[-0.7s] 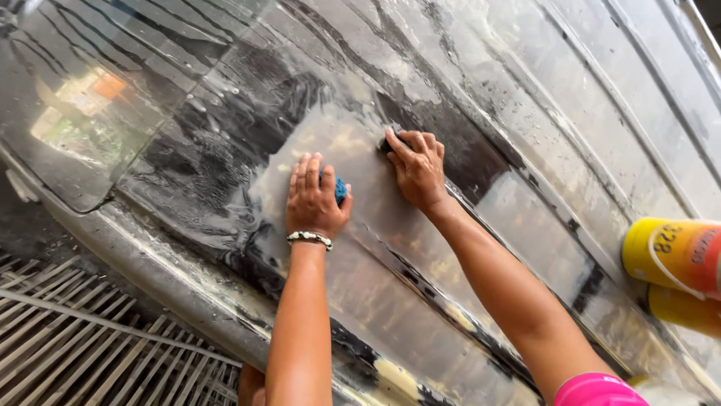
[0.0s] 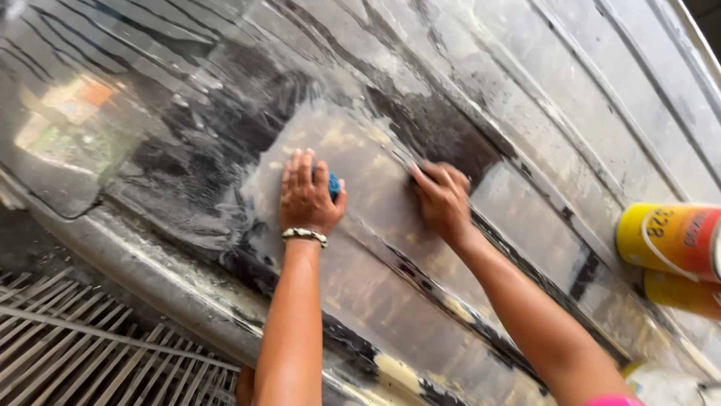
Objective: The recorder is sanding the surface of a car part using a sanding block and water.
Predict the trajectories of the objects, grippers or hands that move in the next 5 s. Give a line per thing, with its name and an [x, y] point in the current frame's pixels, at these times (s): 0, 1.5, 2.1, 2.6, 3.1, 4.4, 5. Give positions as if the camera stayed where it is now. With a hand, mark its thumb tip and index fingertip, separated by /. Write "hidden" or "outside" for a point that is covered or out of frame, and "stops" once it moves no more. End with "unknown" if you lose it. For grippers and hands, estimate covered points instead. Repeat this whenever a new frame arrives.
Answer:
small black sanding block: [419, 171] [376, 205] [412, 272] [410, 274] [392, 267] [350, 237] [374, 260]
blue sponge: [331, 186] [345, 207] [344, 211] [332, 246] [327, 241] [320, 244] [320, 247]
left hand: [339, 184]/[321, 163] [353, 213]/[344, 181] [348, 207]/[343, 184] [341, 245]/[328, 220] [335, 240]/[314, 211] [327, 242]/[309, 216] [324, 245]/[307, 218]
right hand: [417, 190]/[414, 170] [378, 217]/[373, 197] [415, 287]/[409, 269] [413, 286]/[403, 269] [399, 276]/[384, 259] [361, 250]/[346, 230] [381, 271]/[375, 252]

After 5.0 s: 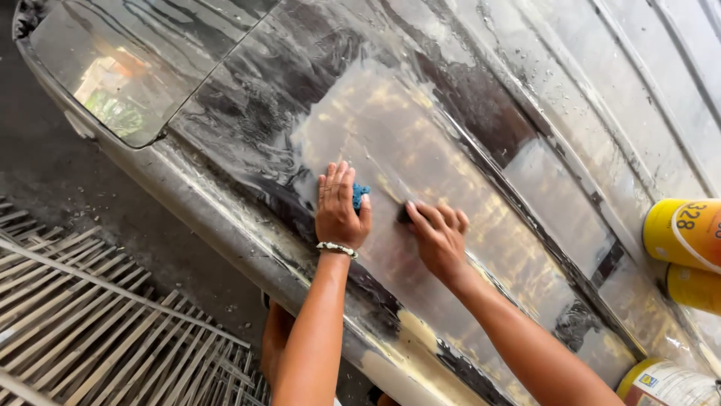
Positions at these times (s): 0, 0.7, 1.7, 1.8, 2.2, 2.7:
small black sanding block: [407, 214] [372, 125] [382, 150] [393, 109] [403, 101] [401, 76]
right hand: [412, 227]/[410, 206] [373, 136]/[375, 115] [387, 154]/[388, 131] [398, 119]/[400, 99] [406, 110]/[406, 91] [400, 86]/[405, 67]

